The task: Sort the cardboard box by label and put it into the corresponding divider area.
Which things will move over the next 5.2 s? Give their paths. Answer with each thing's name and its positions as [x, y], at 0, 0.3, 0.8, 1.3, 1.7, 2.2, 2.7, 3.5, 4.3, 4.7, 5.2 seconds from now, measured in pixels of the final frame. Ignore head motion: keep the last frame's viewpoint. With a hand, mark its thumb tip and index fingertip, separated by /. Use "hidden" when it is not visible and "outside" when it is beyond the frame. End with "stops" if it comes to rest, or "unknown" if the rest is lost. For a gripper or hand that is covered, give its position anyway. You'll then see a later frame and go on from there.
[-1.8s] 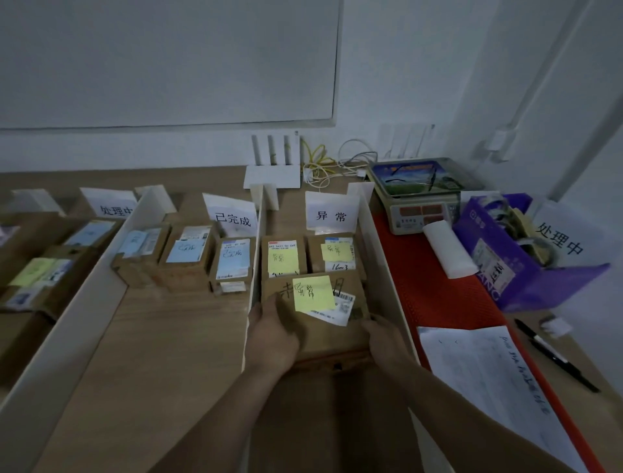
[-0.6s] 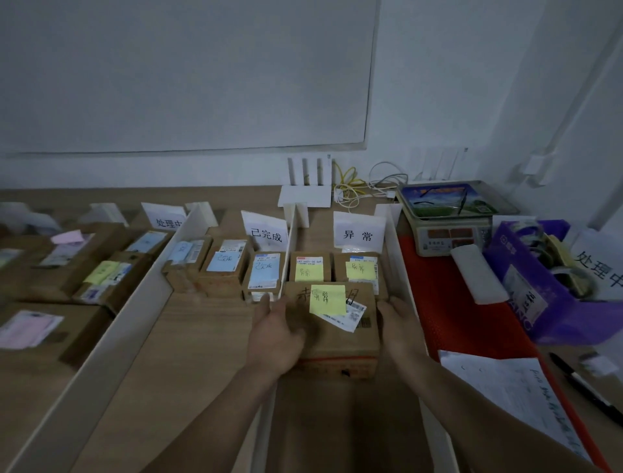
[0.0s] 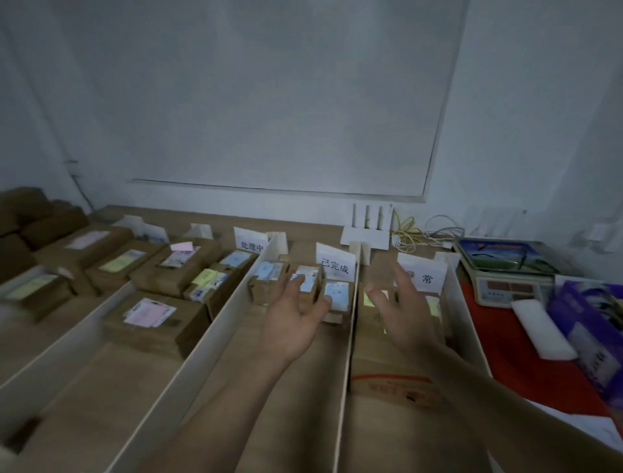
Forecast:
left hand: [327, 294]/[303, 270] [180, 309]/[165, 275] outside outside outside outside outside outside outside outside outside
right hand: [367, 284]/[389, 257] [224, 294]/[263, 249] outside outside outside outside outside outside outside outside outside

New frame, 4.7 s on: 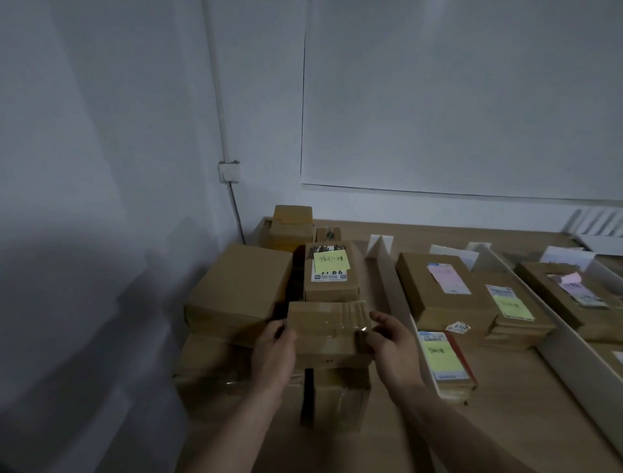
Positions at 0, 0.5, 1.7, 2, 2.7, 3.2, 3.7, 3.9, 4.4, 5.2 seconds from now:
small cardboard box with blue note: [329, 334] [334, 339] [409, 345] [566, 394] outside outside outside outside outside outside
left hand: [291, 325]/[300, 323] [293, 319]/[299, 331] [378, 331]/[373, 325] [532, 388]/[537, 376] outside outside outside outside outside outside
right hand: [366, 333]/[366, 314] [371, 330]/[375, 338] [459, 349]/[456, 330] outside outside outside outside outside outside outside

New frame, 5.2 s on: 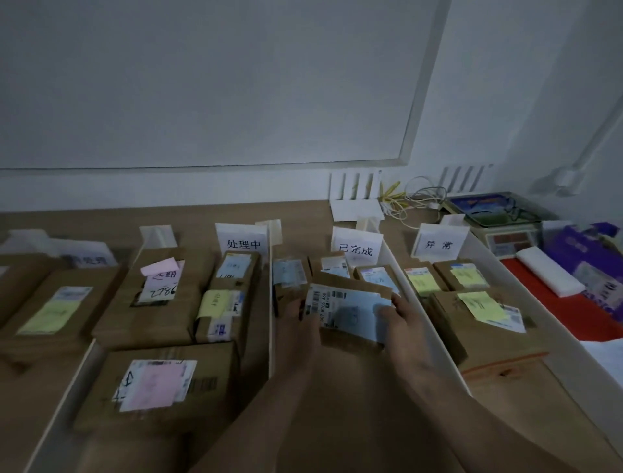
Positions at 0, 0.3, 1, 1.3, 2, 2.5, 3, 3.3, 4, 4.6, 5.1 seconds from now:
small cardboard box with blue note: [347, 312] [344, 304] [316, 326] [312, 328] [305, 326] [308, 321] [320, 323] stops
left hand: [316, 318]/[320, 300] [323, 304]/[322, 285] [307, 324]/[284, 317] [311, 330]/[274, 327] [320, 331]/[291, 323] [319, 323]/[306, 311] [292, 311]/[294, 304] [282, 329]/[291, 331] outside/[80, 452] outside unknown
right hand: [376, 302]/[371, 291] [372, 290]/[370, 280] [338, 317]/[335, 307] [335, 327]/[336, 310] [329, 328]/[327, 309] [336, 318]/[342, 299] [342, 308]/[346, 286] [341, 329]/[349, 286] [227, 436]/[248, 356] outside unknown

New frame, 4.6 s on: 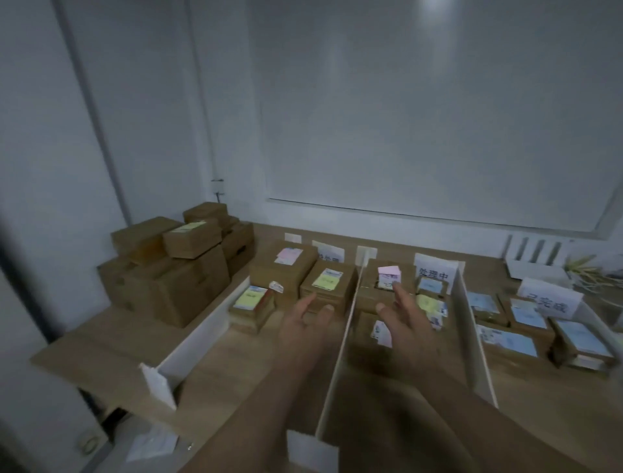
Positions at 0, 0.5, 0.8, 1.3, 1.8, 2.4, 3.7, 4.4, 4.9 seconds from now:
small cardboard box with yellow note and scribbled label: [192, 238] [192, 238] [192, 238] [192, 238] [192, 238] [191, 234] [229, 247] [272, 274] [280, 300]
left hand: [328, 304]/[315, 292] [178, 289]/[171, 281] [138, 261]/[131, 257] [139, 224]/[140, 227] [157, 220]/[157, 221] [169, 224]/[175, 228] [196, 261]/[193, 246] [244, 278]/[246, 266] [260, 305]/[266, 294]
right hand: [377, 305]/[388, 281] [233, 280]/[247, 261] [184, 249]/[204, 238] [173, 216]/[185, 217] [185, 225]/[197, 217] [168, 223]/[184, 224] [205, 266]/[224, 257] [257, 285]/[272, 274] [265, 298]/[278, 304]

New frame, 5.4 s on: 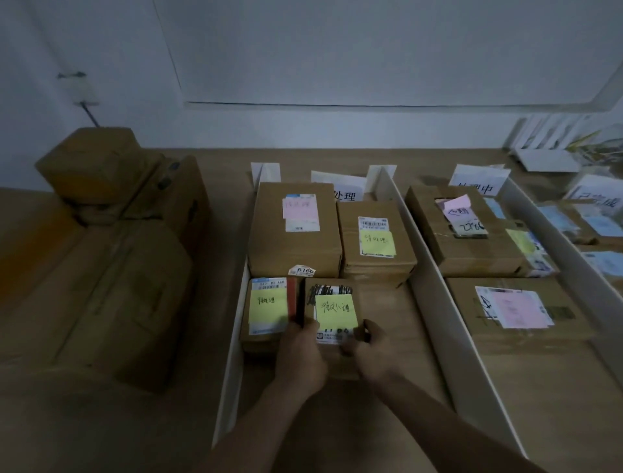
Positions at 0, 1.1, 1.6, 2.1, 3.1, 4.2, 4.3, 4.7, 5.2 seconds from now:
cardboard box with orange tape and yellow note: [24, 239] [24, 239] [24, 239] [24, 239] [24, 239] [64, 214] [60, 212] [70, 234] [93, 273]
left hand: [319, 352]/[319, 319] [309, 353]/[315, 318] [318, 347]/[313, 297] [334, 352]/[297, 305] outside outside outside outside outside
right hand: [337, 339]/[349, 330] [343, 337]/[364, 310] [345, 320]/[370, 279] [374, 309]/[393, 264] outside/[43, 225] outside outside [14, 209]/[24, 219] [20, 262]/[45, 261]

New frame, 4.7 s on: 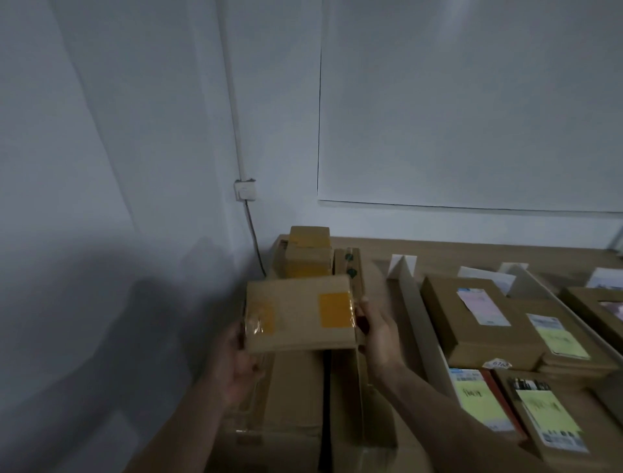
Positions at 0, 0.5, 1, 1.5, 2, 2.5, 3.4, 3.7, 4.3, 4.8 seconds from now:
cardboard box with orange tape and yellow note: [300, 313] [309, 350] [316, 347] [326, 334] [331, 330] [319, 334] [314, 335] [314, 336] [313, 332] [338, 324]
left hand: [246, 322]/[263, 327] [262, 344]/[284, 355] [276, 344]/[286, 339] [250, 305]/[258, 321] [291, 343]/[290, 324] [276, 336]/[264, 326] [277, 330]/[266, 333] [278, 328]/[283, 326] [273, 325]/[283, 324] [298, 325]/[306, 318]
right hand: [362, 301]/[347, 306] [341, 341]/[350, 341] [358, 324]/[362, 324] [389, 316]/[384, 325] [385, 322]/[386, 340] [363, 334]/[394, 321] [366, 308]/[366, 308] [370, 313]/[363, 334] [352, 314]/[344, 316] [397, 325]/[381, 327]

